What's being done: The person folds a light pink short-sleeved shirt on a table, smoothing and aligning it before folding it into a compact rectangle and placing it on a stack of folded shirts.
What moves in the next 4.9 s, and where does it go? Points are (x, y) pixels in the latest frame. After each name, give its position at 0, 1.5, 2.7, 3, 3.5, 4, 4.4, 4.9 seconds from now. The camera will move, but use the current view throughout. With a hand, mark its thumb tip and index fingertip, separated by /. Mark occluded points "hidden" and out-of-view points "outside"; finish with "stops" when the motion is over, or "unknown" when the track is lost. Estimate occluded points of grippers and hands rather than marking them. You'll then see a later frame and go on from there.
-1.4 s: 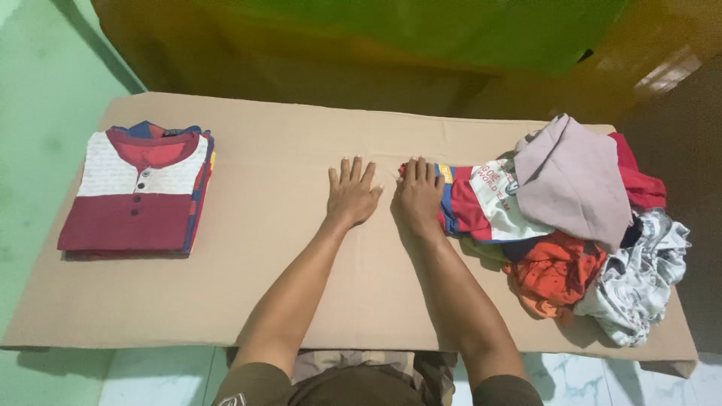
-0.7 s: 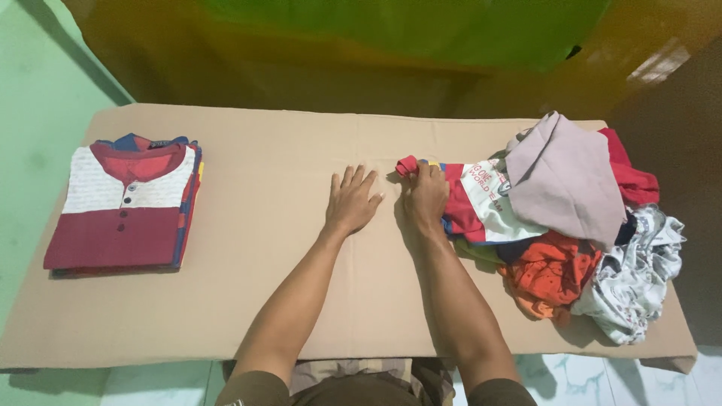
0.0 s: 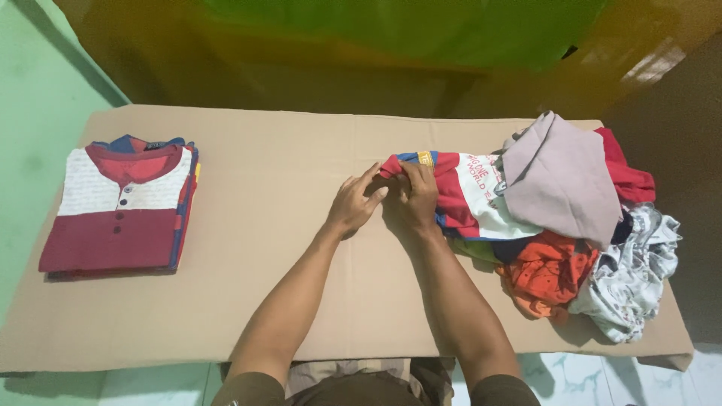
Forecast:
light pink short-sleeved shirt: (560, 178) (566, 180) (457, 175) (440, 183) (419, 175) (405, 178) (404, 179) (376, 186)
red, white and blue car-print shirt: (474, 196) (480, 199) (507, 213) stops
left hand: (387, 188)/(380, 163) (405, 217)/(408, 187) (376, 174)/(384, 160) (370, 179)/(375, 161) (355, 179)/(366, 174) (341, 174)/(345, 177) (351, 182)/(352, 185) (325, 175)/(322, 181)
right hand: (398, 174)/(397, 164) (508, 174)/(531, 151) (383, 185)/(377, 180) (366, 198)/(366, 193) (400, 176)/(424, 156) (376, 196)/(375, 190) (354, 204)/(354, 201) (381, 189)/(408, 163)

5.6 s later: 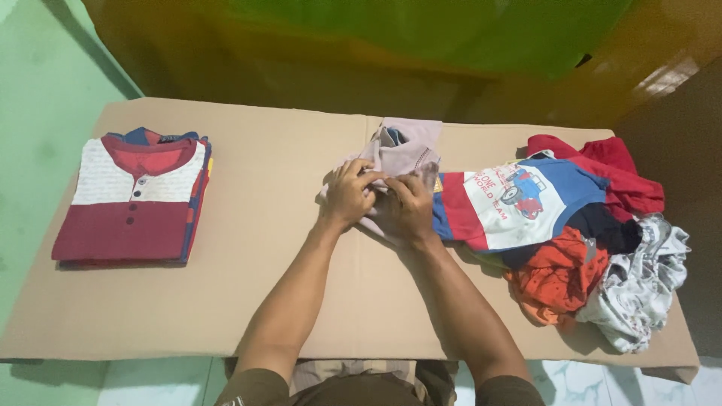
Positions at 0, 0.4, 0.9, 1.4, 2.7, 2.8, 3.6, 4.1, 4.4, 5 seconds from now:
light pink short-sleeved shirt: (388, 169) (376, 164) (352, 159) (360, 158) (376, 159) (377, 160) (402, 162) (371, 178) (361, 180) (348, 178)
left hand: (370, 192)/(385, 176) (325, 166)/(328, 155) (288, 171)/(278, 155) (303, 150)/(294, 139) (335, 174)/(309, 146) (327, 170)/(316, 153) (383, 192)/(385, 179) (346, 164)/(330, 162) (320, 167)/(314, 147) (279, 165)/(262, 151)
right hand: (381, 188)/(375, 181) (420, 171)/(436, 154) (396, 190)/(402, 170) (421, 173)/(420, 168) (392, 181)/(437, 147) (386, 187)/(418, 148) (370, 200)/(373, 183) (376, 204)/(375, 195) (390, 195)/(390, 194) (431, 164)/(452, 147)

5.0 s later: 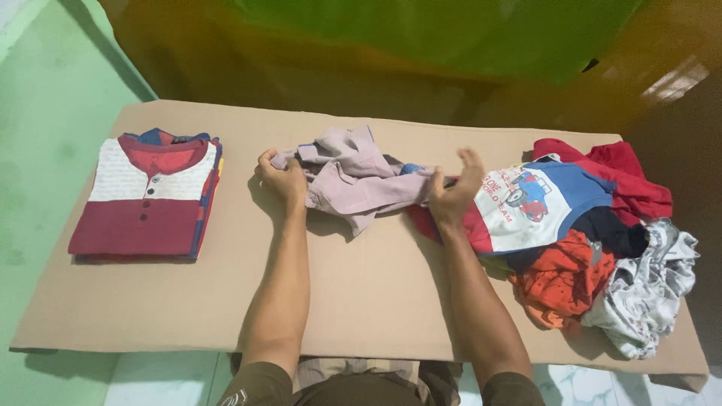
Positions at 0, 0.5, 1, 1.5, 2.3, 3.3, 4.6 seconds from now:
light pink short-sleeved shirt: (355, 180) (358, 185) (367, 182) (369, 195) (381, 206) (388, 191) (384, 192)
left hand: (288, 167)/(271, 153) (341, 166)/(340, 157) (387, 196)/(373, 161) (356, 165)/(337, 141) (316, 162)/(311, 145) (293, 152)/(296, 150) (305, 154)/(307, 153)
right hand: (438, 168)/(459, 151) (387, 192)/(382, 190) (395, 195)/(392, 160) (402, 204)/(407, 207) (430, 215)/(429, 193) (460, 165)/(464, 161) (443, 191)/(439, 177)

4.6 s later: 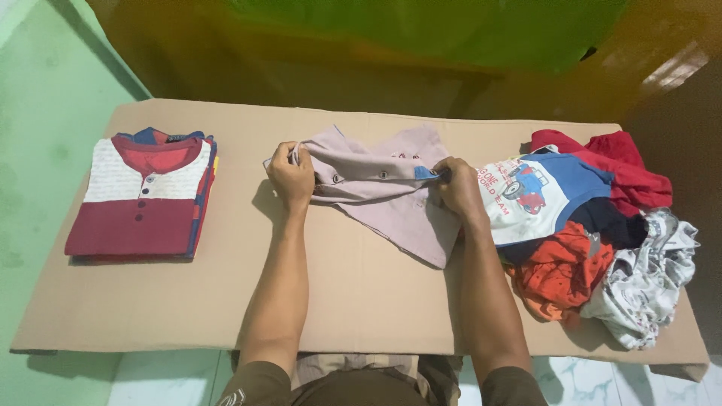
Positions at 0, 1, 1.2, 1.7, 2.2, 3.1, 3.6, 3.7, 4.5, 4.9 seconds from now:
light pink short-sleeved shirt: (379, 186) (372, 187) (375, 188) (376, 181) (369, 173) (373, 168) (366, 172) (367, 171) (367, 161) (370, 159)
left hand: (298, 150)/(300, 149) (298, 174)/(296, 155) (302, 171)/(304, 157) (292, 158)/(290, 152) (303, 173)/(295, 144) (293, 164)/(294, 158) (299, 153)/(299, 165) (297, 152)/(296, 164) (313, 139)/(305, 129) (362, 206)/(357, 169)
right hand: (439, 184)/(435, 169) (408, 189)/(412, 163) (413, 190)/(410, 168) (358, 230)/(361, 214) (384, 183)/(383, 178) (435, 191)/(426, 183) (466, 163)/(463, 150) (465, 160)/(459, 144) (416, 175)/(437, 139) (415, 169)/(417, 163)

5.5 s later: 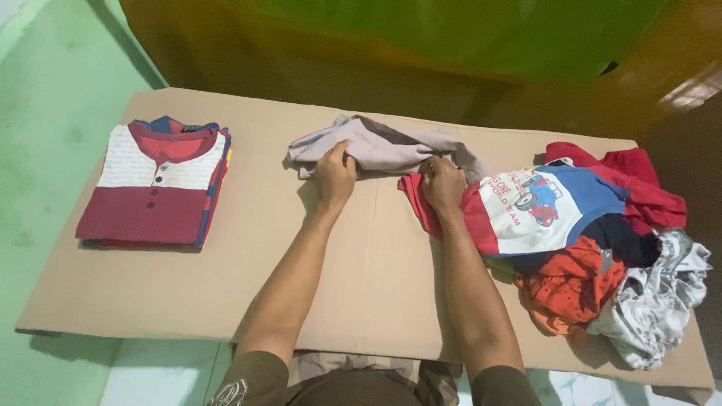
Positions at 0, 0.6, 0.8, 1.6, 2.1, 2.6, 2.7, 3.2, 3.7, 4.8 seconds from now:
light pink short-sleeved shirt: (384, 149) (384, 142) (387, 150) (381, 182) stops
left hand: (348, 156)/(349, 142) (336, 157)/(338, 150) (320, 135)/(332, 140) (317, 167)/(322, 167) (291, 172)/(283, 169) (298, 175)/(292, 159) (296, 171)/(282, 154) (291, 151)/(290, 161) (278, 152)/(279, 151) (302, 175)/(299, 165)
right hand: (427, 168)/(424, 168) (442, 153)/(442, 152) (455, 150)/(454, 149) (440, 180)/(438, 164) (455, 169)/(467, 158) (366, 196)/(365, 185) (354, 201)/(355, 190) (312, 220)/(312, 217) (347, 200)/(349, 204) (378, 167)/(376, 163)

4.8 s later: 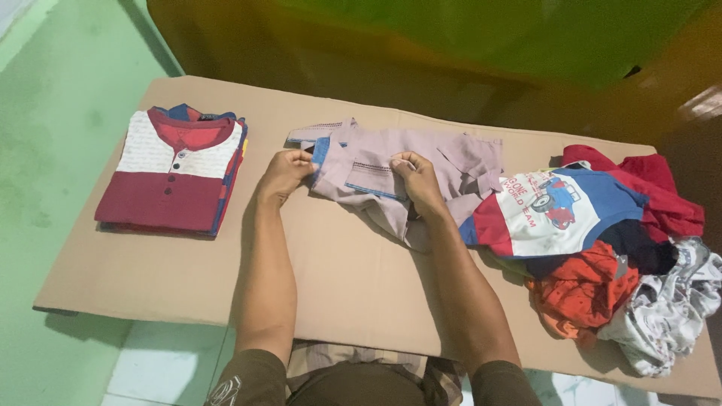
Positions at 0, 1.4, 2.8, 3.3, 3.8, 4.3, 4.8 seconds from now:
light pink short-sleeved shirt: (395, 180) (383, 186) (380, 175) (382, 177) (381, 179) (377, 179) (375, 180)
left hand: (318, 168)/(316, 158) (307, 131)/(302, 119) (310, 115)/(303, 95) (289, 144)/(290, 140) (284, 148)/(286, 139) (395, 182)/(401, 161) (428, 200)/(433, 171)
right hand: (394, 164)/(392, 159) (360, 181)/(362, 171) (366, 133)/(367, 118) (316, 164)/(317, 146) (321, 166)/(324, 144) (433, 144)/(432, 144) (488, 154)/(496, 147)

